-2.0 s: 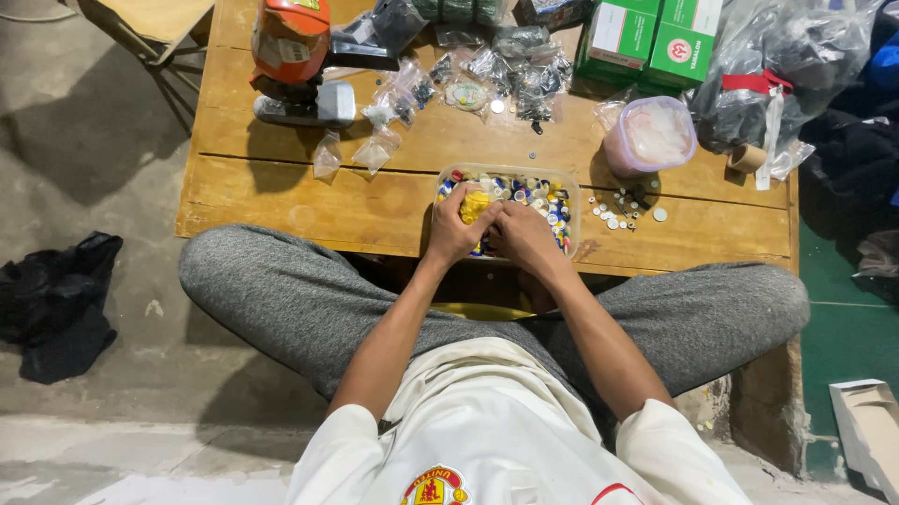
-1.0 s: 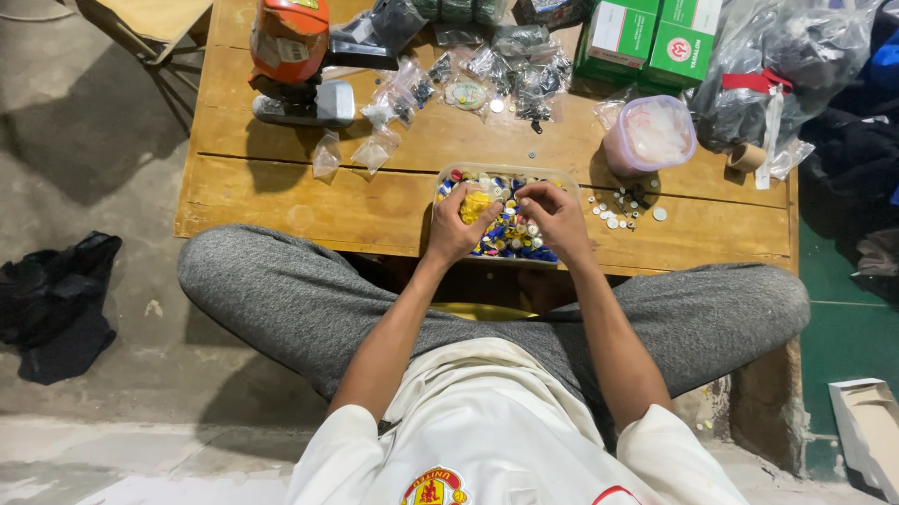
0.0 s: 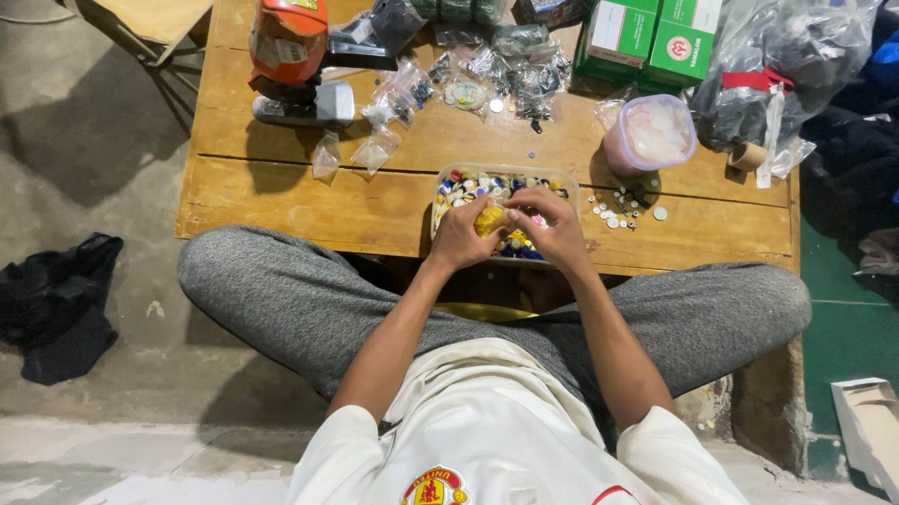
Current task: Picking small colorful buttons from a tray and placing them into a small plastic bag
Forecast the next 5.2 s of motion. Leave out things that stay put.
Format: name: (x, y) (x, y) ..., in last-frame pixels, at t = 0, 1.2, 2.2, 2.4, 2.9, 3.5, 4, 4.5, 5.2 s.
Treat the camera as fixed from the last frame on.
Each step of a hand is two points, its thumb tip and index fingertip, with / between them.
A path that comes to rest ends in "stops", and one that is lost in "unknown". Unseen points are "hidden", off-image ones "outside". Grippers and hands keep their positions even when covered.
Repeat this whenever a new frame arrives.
small plastic bag of yellow buttons: (490, 219) (498, 210) (492, 214) (491, 213) (493, 212) (495, 212) (495, 203) (455, 193) (467, 202)
left hand: (510, 231)/(494, 218) (513, 221)/(506, 209) (508, 228)/(510, 210) (503, 229)/(506, 213) (508, 225)/(511, 207) (506, 229)/(510, 210) (508, 213)/(501, 206) (480, 192)/(464, 179) (490, 204)/(474, 188)
right hand: (507, 212)/(506, 202) (517, 206)/(511, 199) (508, 212)/(509, 208) (507, 212)/(509, 209) (507, 211)/(505, 205) (506, 212)/(505, 205) (528, 194)/(524, 185) (502, 217)/(495, 208) (492, 231)/(492, 220)

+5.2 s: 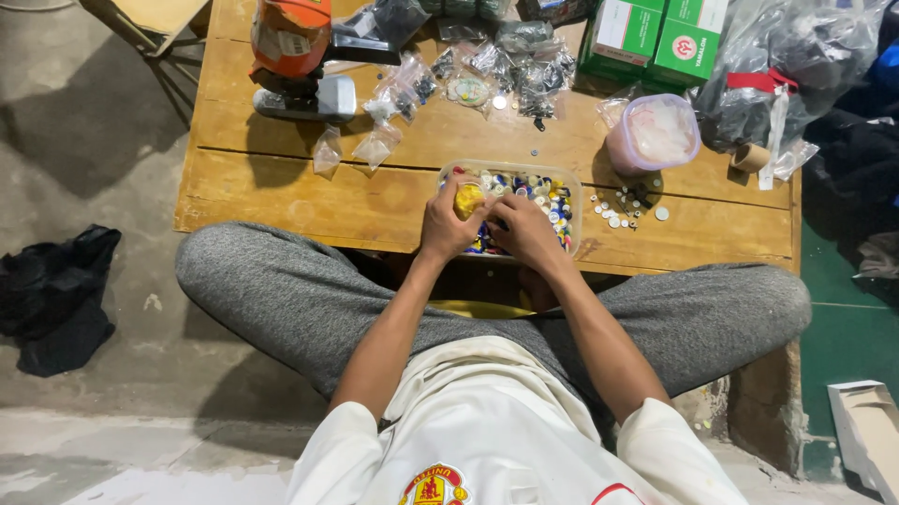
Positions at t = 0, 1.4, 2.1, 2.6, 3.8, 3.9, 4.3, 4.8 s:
small plastic bag of yellow buttons: (469, 199) (482, 212) stops
left hand: (493, 202)/(476, 185) (505, 218)/(491, 202) (507, 220)/(492, 207) (507, 218)/(491, 205) stops
right hand: (493, 229)/(493, 217) (493, 233)/(499, 225) (518, 212)/(513, 197) (532, 198)/(518, 185) (493, 239)/(497, 226) (497, 237)/(497, 225) (502, 226)/(499, 215) (506, 215)/(501, 202)

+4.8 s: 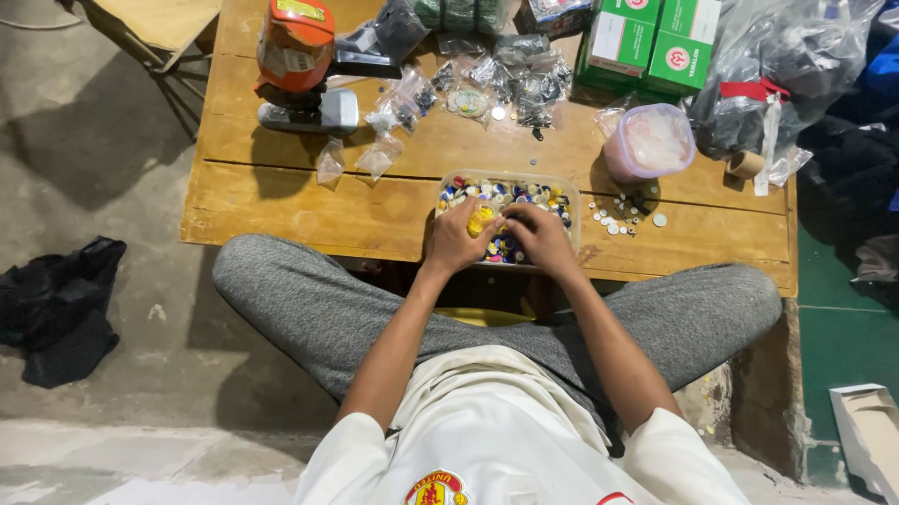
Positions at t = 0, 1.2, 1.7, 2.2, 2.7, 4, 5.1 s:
left hand: (501, 224)/(488, 211) (503, 222)/(486, 210) (505, 223)/(490, 211) (505, 227)/(491, 212) (501, 238)/(493, 215) (504, 230)/(508, 208) (505, 224)/(497, 201)
right hand: (506, 223)/(502, 210) (506, 226)/(501, 216) (511, 219)/(508, 211) (518, 206)/(518, 195) (493, 228)/(495, 215) (508, 220)/(506, 207) (508, 220)/(508, 209)

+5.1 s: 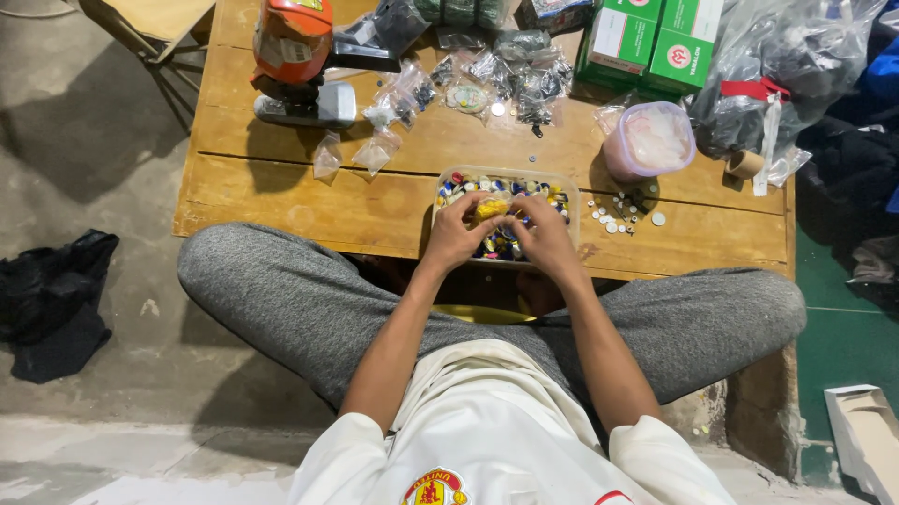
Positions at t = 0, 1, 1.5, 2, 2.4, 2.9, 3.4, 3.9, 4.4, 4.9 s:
small plastic bag of yellow buttons: (492, 209) (478, 199) (475, 198) (479, 202) (482, 211) (489, 219) (485, 218) (492, 215) stops
left hand: (505, 221)/(497, 197) (488, 202)/(482, 193) (488, 202)/(480, 193) (492, 207)/(483, 195) (507, 218)/(490, 198) (507, 228)/(498, 210) (495, 233)/(499, 209) (504, 226)/(502, 203) (503, 226)/(505, 203) (510, 233)/(508, 200)
right hand: (507, 217)/(508, 205) (521, 205)/(515, 196) (515, 213)/(514, 194) (511, 221)/(511, 203) (505, 221)/(507, 209) (507, 210)/(511, 194) (496, 220)/(499, 207) (506, 214)/(507, 203) (512, 216)/(503, 207) (522, 207)/(521, 197)

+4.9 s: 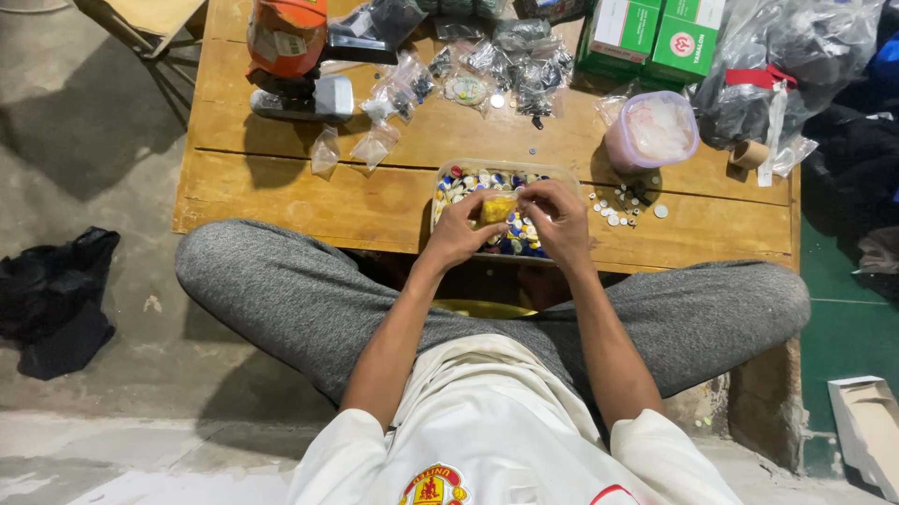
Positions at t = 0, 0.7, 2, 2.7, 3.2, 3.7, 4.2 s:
small plastic bag of yellow buttons: (497, 208) (478, 192) (480, 196) (495, 215) (486, 215) (487, 216) (494, 211)
left hand: (510, 226)/(507, 193) (495, 207)/(480, 185) (494, 207)/(487, 184) (507, 227)/(511, 207) (508, 221)/(499, 210) (505, 224)/(508, 207) (509, 211)/(514, 204)
right hand: (521, 201)/(520, 190) (500, 219)/(501, 210) (516, 203)/(515, 196) (509, 204)/(507, 201) (496, 214)/(497, 204) (499, 211)/(495, 204) (506, 209)/(507, 203)

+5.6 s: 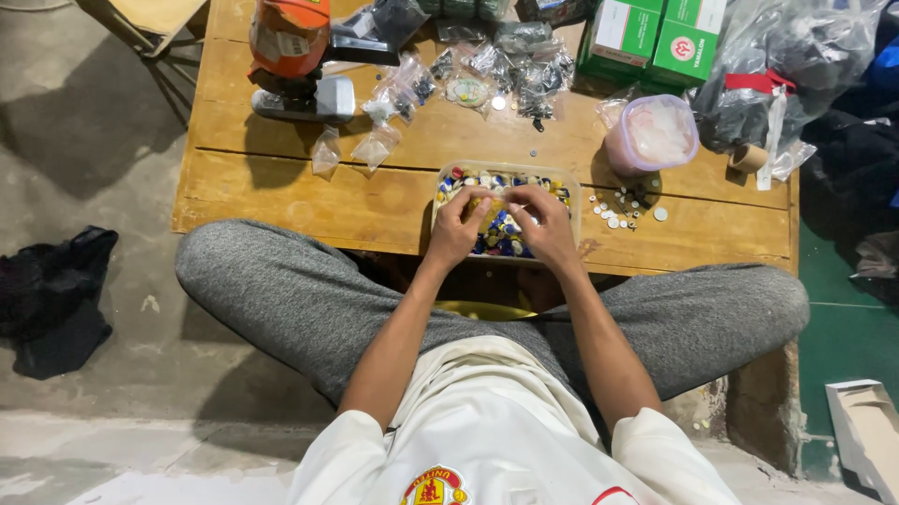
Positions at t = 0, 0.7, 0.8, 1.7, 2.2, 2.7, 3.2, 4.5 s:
small plastic bag of yellow buttons: (485, 208) (469, 133) (456, 120) (426, 114) stops
small empty clear plastic bag: (375, 144) (375, 144) (375, 144) (375, 144) (375, 144) (380, 149) (384, 153) (495, 201)
left hand: (490, 199)/(496, 195) (445, 166)/(441, 149) (452, 177)/(455, 166) (466, 196)/(468, 182) (466, 196)/(469, 183) (400, 145)/(394, 129) (391, 170)/(389, 167) (481, 196)/(477, 189)
right hand: (509, 205)/(504, 197) (485, 123)/(487, 120) (470, 105)/(473, 102) (442, 107)/(441, 84) (447, 112)/(445, 83) (495, 148)/(491, 122) (497, 208)/(492, 186) (520, 202)/(518, 198)

